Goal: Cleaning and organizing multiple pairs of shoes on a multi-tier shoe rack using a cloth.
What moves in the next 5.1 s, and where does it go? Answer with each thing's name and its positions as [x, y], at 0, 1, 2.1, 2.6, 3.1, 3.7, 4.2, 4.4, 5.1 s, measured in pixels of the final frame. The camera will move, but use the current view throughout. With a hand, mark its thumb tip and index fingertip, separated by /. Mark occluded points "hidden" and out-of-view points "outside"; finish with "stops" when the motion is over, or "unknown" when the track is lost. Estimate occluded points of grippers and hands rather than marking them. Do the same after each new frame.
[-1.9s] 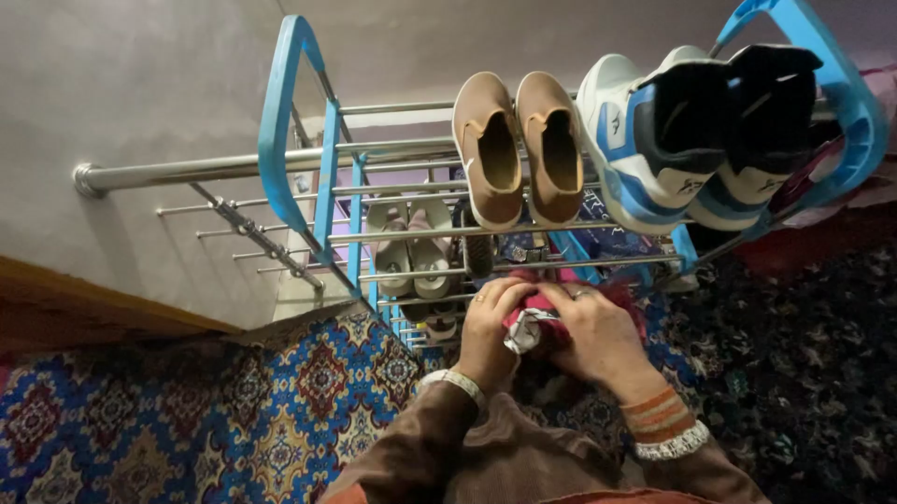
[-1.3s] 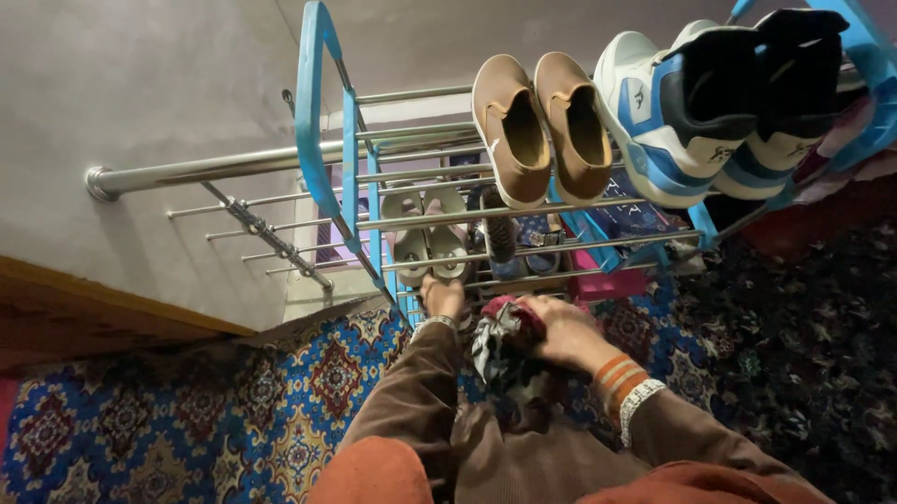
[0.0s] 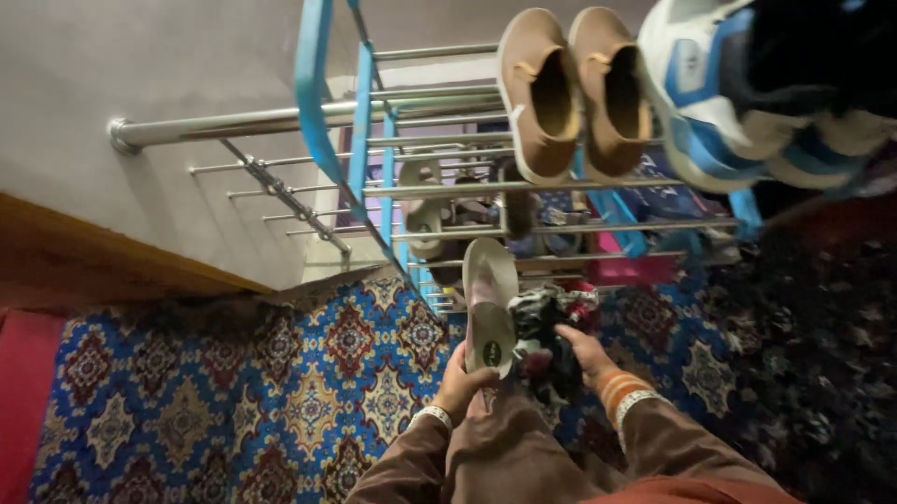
red, white and black cloth: [547, 339] [858, 324] [688, 208] [762, 286] [712, 255] [588, 434] [586, 425] [592, 443] [633, 253]
grey flip-flop with mauve strap: [489, 308] [627, 347] [653, 372] [535, 272] [618, 335] [447, 206] [468, 185] [452, 241] [549, 279]
left hand: [494, 372]/[484, 337] [666, 386]/[645, 307] [672, 436]/[648, 323] [520, 363]/[557, 314] [610, 412]/[624, 328] [482, 298]/[505, 272] [466, 311]/[500, 273] [445, 342]/[510, 286] [569, 336]/[583, 314]
right hand: [559, 322]/[545, 330] [868, 378]/outside [702, 230]/[746, 195] [763, 303]/[812, 240] [693, 295]/[738, 229] outside/[624, 425] outside/[610, 407] [625, 454]/[616, 391] [630, 297]/[640, 235]

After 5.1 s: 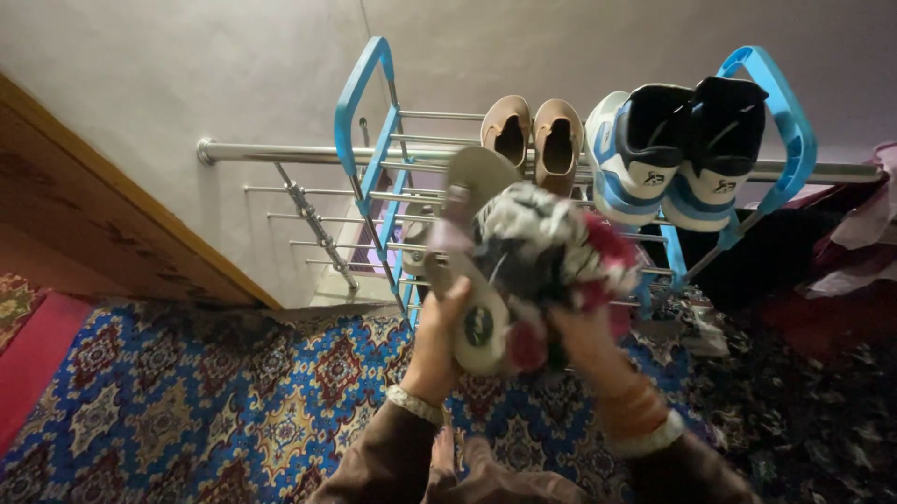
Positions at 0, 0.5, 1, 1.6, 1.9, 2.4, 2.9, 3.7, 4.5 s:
red, white and black cloth: [547, 266] [541, 275] [569, 275] [538, 269] [535, 303] [544, 322] [544, 329] [556, 300] [471, 330]
grey flip-flop with mauve strap: [469, 259] [427, 223] [476, 360] [489, 326] [462, 312] [434, 298] [455, 313] [496, 340] [375, 264]
left hand: [464, 282]/[482, 277] [439, 280]/[449, 254] [499, 328]/[490, 307] [465, 288]/[483, 294] [434, 283]/[462, 294] [411, 290]/[425, 278] [388, 270]/[430, 254] [441, 285]/[485, 275] [330, 274]/[347, 247]
right hand: [538, 296]/[557, 257] [522, 302]/[527, 273] [559, 233]/[558, 199] [536, 312]/[548, 278] [540, 354]/[548, 322] [534, 357]/[553, 316] [538, 349]/[535, 309] [560, 303]/[564, 278] [472, 352]/[482, 304]

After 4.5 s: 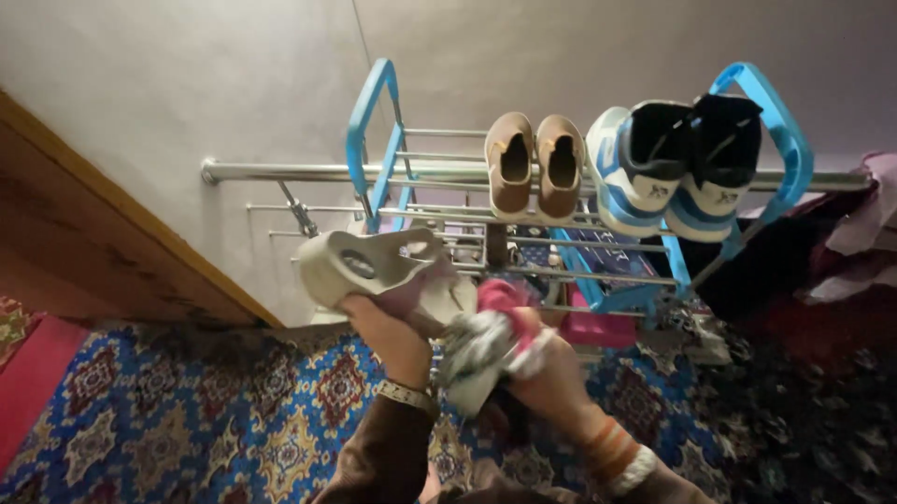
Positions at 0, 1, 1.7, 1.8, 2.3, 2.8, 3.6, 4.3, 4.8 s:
red, white and black cloth: [491, 347] [504, 270] [481, 227] [481, 230] [482, 220] [481, 228] [461, 319] [460, 326] [461, 338]
grey flip-flop with mauve strap: [390, 280] [416, 141] [458, 158] [460, 154] [462, 159] [461, 146] [456, 155] stops
grey flip-flop with mauve strap: [422, 253] [422, 253] [422, 253] [422, 253] [422, 253] [422, 253] [422, 253] [431, 259] [433, 277]
left hand: [348, 292]/[364, 264] [439, 192]/[390, 178] [465, 215]/[435, 188] [476, 207]/[449, 188] [454, 207]/[445, 197] [474, 202]/[450, 183] [456, 309]/[458, 302] [445, 297]/[411, 279] [451, 304]/[416, 300]
right hand: [491, 370]/[501, 321] [511, 247]/[509, 232] [479, 239]/[509, 189] [490, 244]/[509, 191] [496, 238]/[507, 193] [490, 244]/[502, 191] [479, 338]/[479, 301] [467, 343]/[462, 334] [470, 358]/[470, 332]

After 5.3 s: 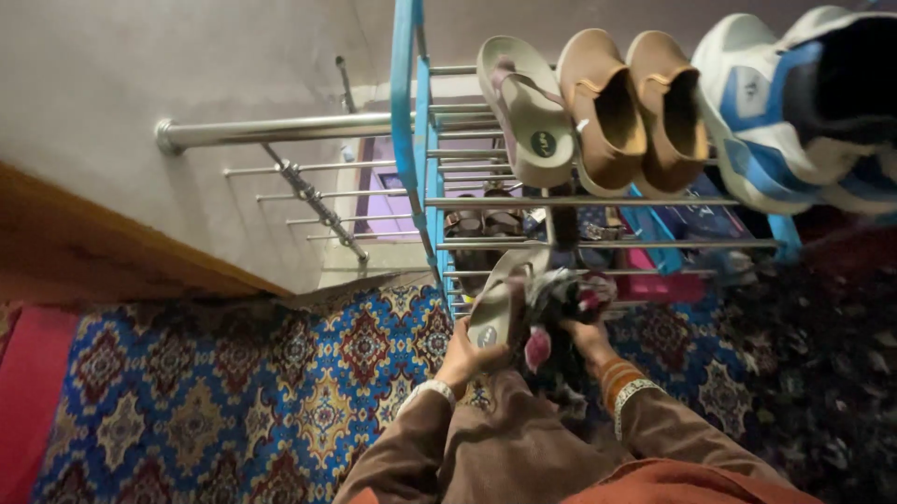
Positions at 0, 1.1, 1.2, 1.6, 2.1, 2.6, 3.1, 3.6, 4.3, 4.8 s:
red, white and black cloth: [561, 311] [837, 378] [724, 406] [706, 465] [670, 463] outside [663, 495] [639, 440] [644, 462] [699, 428]
grey flip-flop with mauve strap: [502, 298] [693, 389] [835, 430] [886, 407] [765, 396] outside hidden outside [635, 468] [578, 446]
left hand: [506, 349]/[478, 319] [501, 334]/[558, 297] [558, 350]/[603, 293] [589, 356]/[619, 325] [542, 326]/[610, 312] [588, 371]/[576, 300] [590, 426]/[646, 346] [569, 372]/[572, 305] [472, 323]/[552, 275] [408, 303]/[502, 264]
right hand: [559, 319]/[562, 305] [701, 419]/[671, 355] [720, 459]/[699, 367] outside/[730, 402] [699, 490]/[701, 403] outside/[711, 388] outside/[668, 429] [589, 493]/[615, 415] outside/[623, 429] [644, 463]/[647, 393]

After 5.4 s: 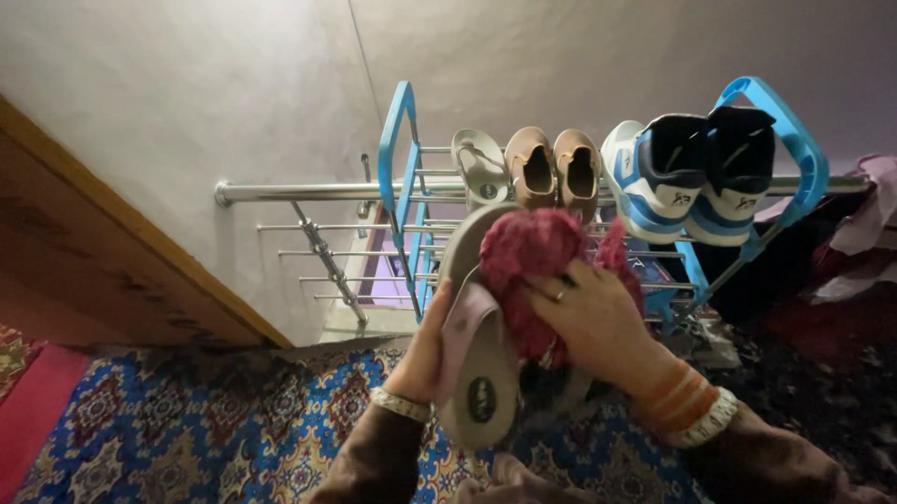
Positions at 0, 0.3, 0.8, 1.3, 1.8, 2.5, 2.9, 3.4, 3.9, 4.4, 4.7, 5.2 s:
red, white and black cloth: [544, 280] [528, 298] [469, 377] [488, 351] [510, 321] [542, 326] [481, 246] [469, 353] [552, 258] [489, 278] [533, 272] [450, 317]
grey flip-flop with mauve strap: [476, 329] [457, 309] [478, 252] [486, 212] [458, 235] [416, 271] [485, 351] [408, 274] [470, 333] [435, 317] [386, 296] [402, 308]
left hand: [442, 284]/[489, 277] [420, 281]/[477, 271] [474, 281]/[454, 235] [456, 264]/[485, 238] [448, 275]/[475, 250] [352, 261]/[398, 224] [423, 278]/[471, 257] [357, 289]/[407, 264] [446, 288]/[470, 288] [396, 268]/[430, 256] [339, 283]/[390, 264] [380, 290]/[414, 269]
right hand: [543, 329]/[522, 300] [520, 366]/[511, 311] [494, 358]/[482, 335] [504, 379]/[528, 289] [555, 234]/[554, 209] [579, 291]/[578, 274] [485, 311]/[503, 236] [481, 398]/[475, 348] [580, 270]/[581, 226] [498, 311]/[502, 283] [546, 263]/[540, 214] [443, 389]/[460, 314]

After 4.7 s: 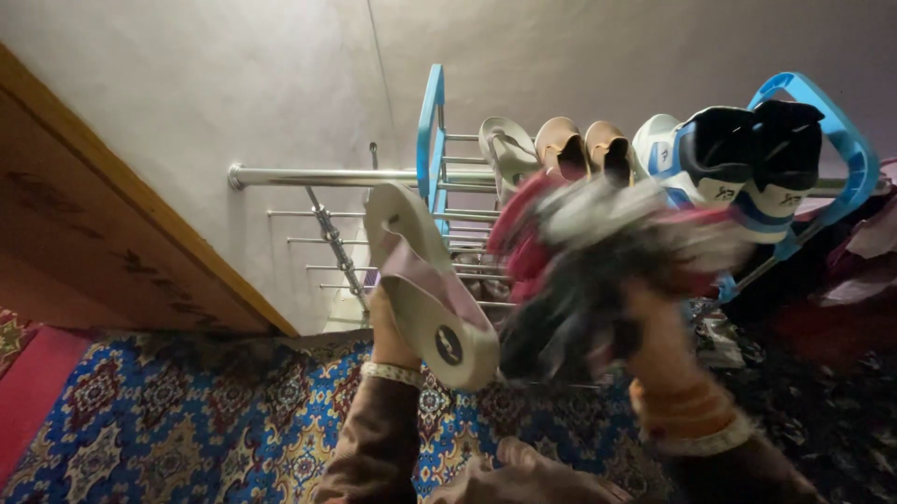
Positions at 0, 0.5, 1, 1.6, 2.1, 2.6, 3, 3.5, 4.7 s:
red, white and black cloth: [596, 266] [499, 309] [511, 261] [553, 302] [594, 245] [579, 239] [508, 323] [497, 368] [578, 300]
grey flip-flop with mauve strap: [428, 287] [449, 299] [446, 314] [418, 281] [472, 322] [491, 330] [452, 277] [421, 288] [464, 246]
left hand: [381, 272]/[433, 254] [427, 280]/[462, 260] [414, 265]/[442, 259] [379, 273]/[401, 253] [441, 262]/[468, 264] [505, 295]/[507, 277] [448, 274]/[474, 269] [390, 279]/[421, 267] [484, 243]/[487, 216]
right hand: [615, 256]/[601, 207] [493, 382]/[509, 307] [522, 301]/[531, 272] [511, 340]/[519, 317] [596, 293]/[593, 261] [549, 280]/[570, 233] [509, 357]/[523, 311] [512, 412]/[521, 350] [608, 342]/[617, 346]

